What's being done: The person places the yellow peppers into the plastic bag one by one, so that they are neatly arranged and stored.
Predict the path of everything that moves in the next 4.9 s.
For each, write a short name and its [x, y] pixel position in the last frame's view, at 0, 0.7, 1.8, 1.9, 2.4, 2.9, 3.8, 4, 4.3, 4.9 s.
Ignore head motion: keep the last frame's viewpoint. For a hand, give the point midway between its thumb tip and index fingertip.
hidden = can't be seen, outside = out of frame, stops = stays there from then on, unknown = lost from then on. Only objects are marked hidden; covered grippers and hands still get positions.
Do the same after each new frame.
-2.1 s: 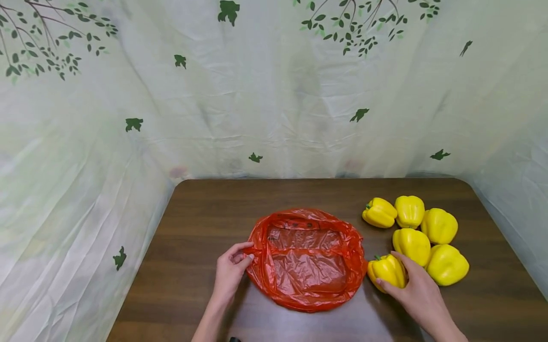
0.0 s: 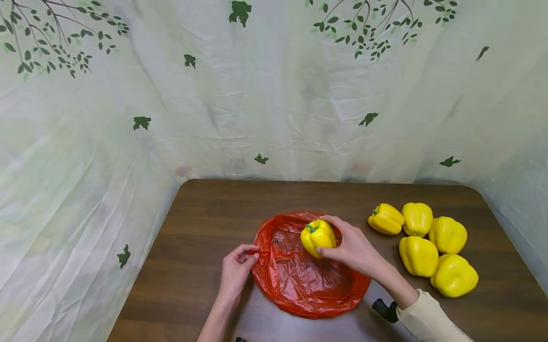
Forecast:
yellow bell pepper: [318, 238] [296, 233] [285, 233] [285, 231] [284, 233] stops
right hand: [310, 234] [287, 228] [279, 225] [279, 224] [279, 224] [282, 229] [319, 237] [329, 242] [344, 250] [383, 256]

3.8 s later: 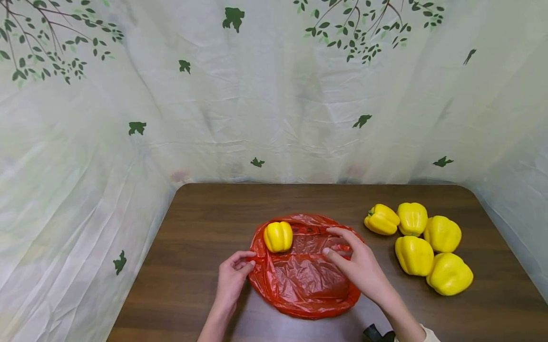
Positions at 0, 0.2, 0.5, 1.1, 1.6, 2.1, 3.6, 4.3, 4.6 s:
right hand: [316, 239] [325, 244] [340, 251] [379, 257] [410, 259] [429, 265] [451, 264] [449, 267] [444, 261]

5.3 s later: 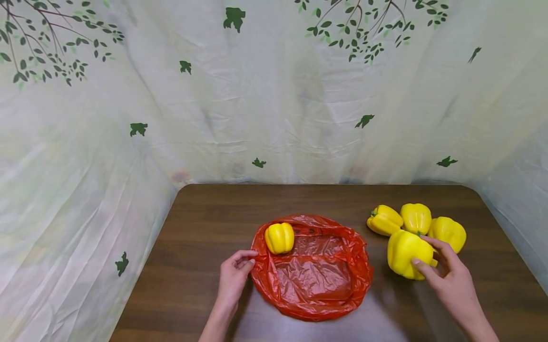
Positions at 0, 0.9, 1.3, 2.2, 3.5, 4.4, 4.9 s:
yellow bell pepper: [410, 255] [350, 250] [329, 248] [314, 250] [307, 234] stops
right hand: [409, 247] [345, 242] [324, 241] [306, 242] [302, 227] [315, 235] [343, 238]

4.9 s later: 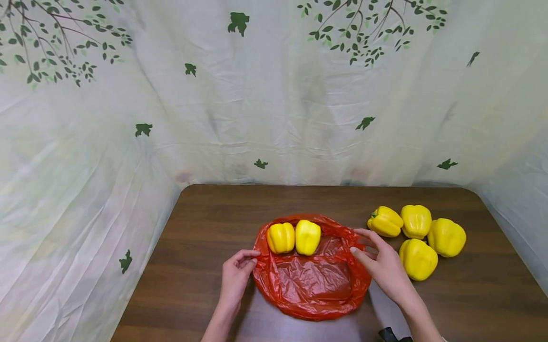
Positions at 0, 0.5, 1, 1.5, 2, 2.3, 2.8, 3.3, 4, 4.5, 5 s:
yellow bell pepper: [419, 259] [419, 259] [419, 259] [418, 259] [413, 258] [411, 259] [393, 252] [364, 252] [339, 257] [334, 257] [331, 253]
right hand: [344, 238] [378, 248] [412, 250] [418, 248] [411, 250] [408, 255] [391, 247] [361, 245] [333, 249] [327, 247] [327, 245]

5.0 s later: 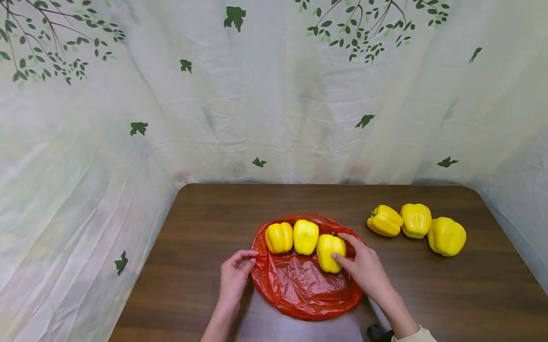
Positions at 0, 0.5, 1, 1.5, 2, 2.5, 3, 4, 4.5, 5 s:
right hand: [326, 244] [324, 252] [325, 247] [328, 245] [362, 241] [401, 238] [429, 235] [442, 226] stops

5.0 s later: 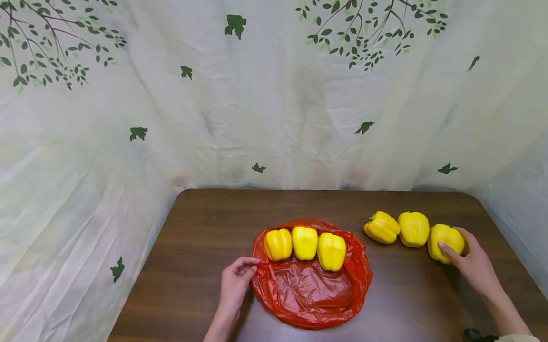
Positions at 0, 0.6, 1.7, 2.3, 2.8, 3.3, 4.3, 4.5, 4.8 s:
yellow bell pepper: [446, 243] [447, 251] [404, 248] [371, 252] [344, 257] [323, 267] [291, 281] [288, 284] [284, 285]
right hand: [440, 235] [446, 245] [403, 244] [367, 248] [342, 252] [319, 261] [286, 274] [283, 275] [279, 275]

